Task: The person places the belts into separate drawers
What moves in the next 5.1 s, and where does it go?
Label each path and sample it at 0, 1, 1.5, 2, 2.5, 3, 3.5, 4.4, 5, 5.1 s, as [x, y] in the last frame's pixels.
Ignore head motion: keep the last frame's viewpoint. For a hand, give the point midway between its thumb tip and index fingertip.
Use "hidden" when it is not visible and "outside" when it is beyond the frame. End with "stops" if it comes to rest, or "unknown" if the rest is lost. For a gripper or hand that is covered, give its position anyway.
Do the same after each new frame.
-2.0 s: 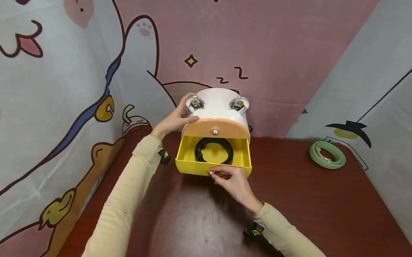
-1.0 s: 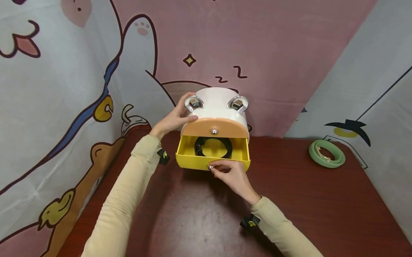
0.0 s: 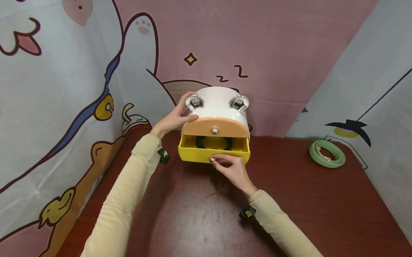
yellow drawer: [214, 151] [214, 147] [215, 145] stops
right hand: [217, 161] [218, 154] [218, 149] [219, 148] [218, 147] [218, 147] [218, 146] [219, 149] [222, 151] [223, 152]

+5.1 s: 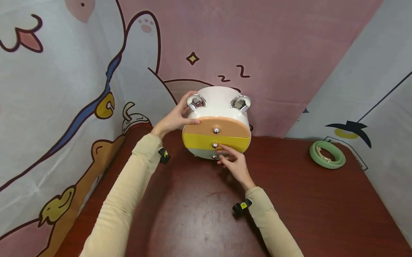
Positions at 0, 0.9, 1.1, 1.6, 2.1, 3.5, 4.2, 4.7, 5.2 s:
right hand: [224, 152] [221, 159] [221, 159] [217, 157] [216, 155] [219, 157] [217, 159] [217, 160] [217, 165]

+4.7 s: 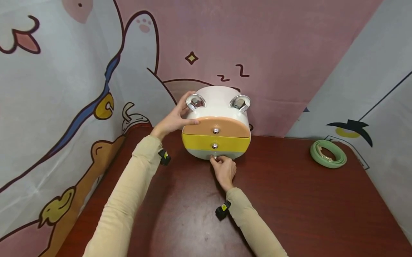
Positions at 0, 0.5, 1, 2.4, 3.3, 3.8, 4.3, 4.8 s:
pale green drawer: [215, 154] [215, 157] [214, 158] [215, 161] [215, 165] [215, 167] [214, 168] [214, 170]
right hand: [217, 160] [217, 165] [216, 169] [217, 175] [216, 184] [216, 187] [216, 191] [216, 196]

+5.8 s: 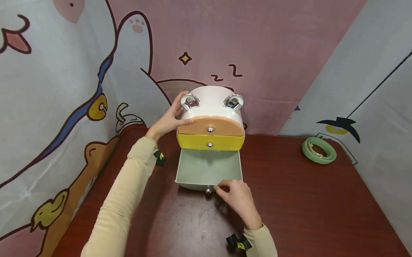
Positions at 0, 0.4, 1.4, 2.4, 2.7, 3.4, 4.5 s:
right hand: [220, 189] [230, 179] [256, 171] [280, 172] [285, 173] [306, 162] [333, 155]

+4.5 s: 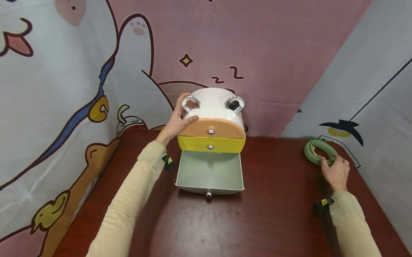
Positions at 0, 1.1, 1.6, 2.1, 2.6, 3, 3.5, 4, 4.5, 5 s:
coiled green belt: [321, 153] [316, 154] [310, 160] [308, 161] [305, 162] [302, 163] [300, 160] [294, 161] [289, 165] [280, 166]
right hand: [336, 157] [336, 157] [330, 158] [328, 160] [326, 162] [323, 161] [321, 158] [314, 157] [309, 159] [299, 161]

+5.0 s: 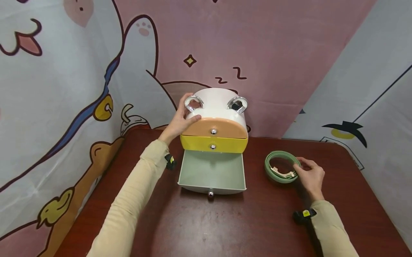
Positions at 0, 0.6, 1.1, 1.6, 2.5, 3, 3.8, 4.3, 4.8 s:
coiled green belt: [283, 166] [271, 168] [263, 168] [262, 166] [246, 168] [236, 169] [222, 170] [216, 171] [216, 171]
right hand: [302, 161] [289, 161] [281, 161] [280, 158] [264, 160] [253, 160] [237, 161] [231, 161] [230, 162]

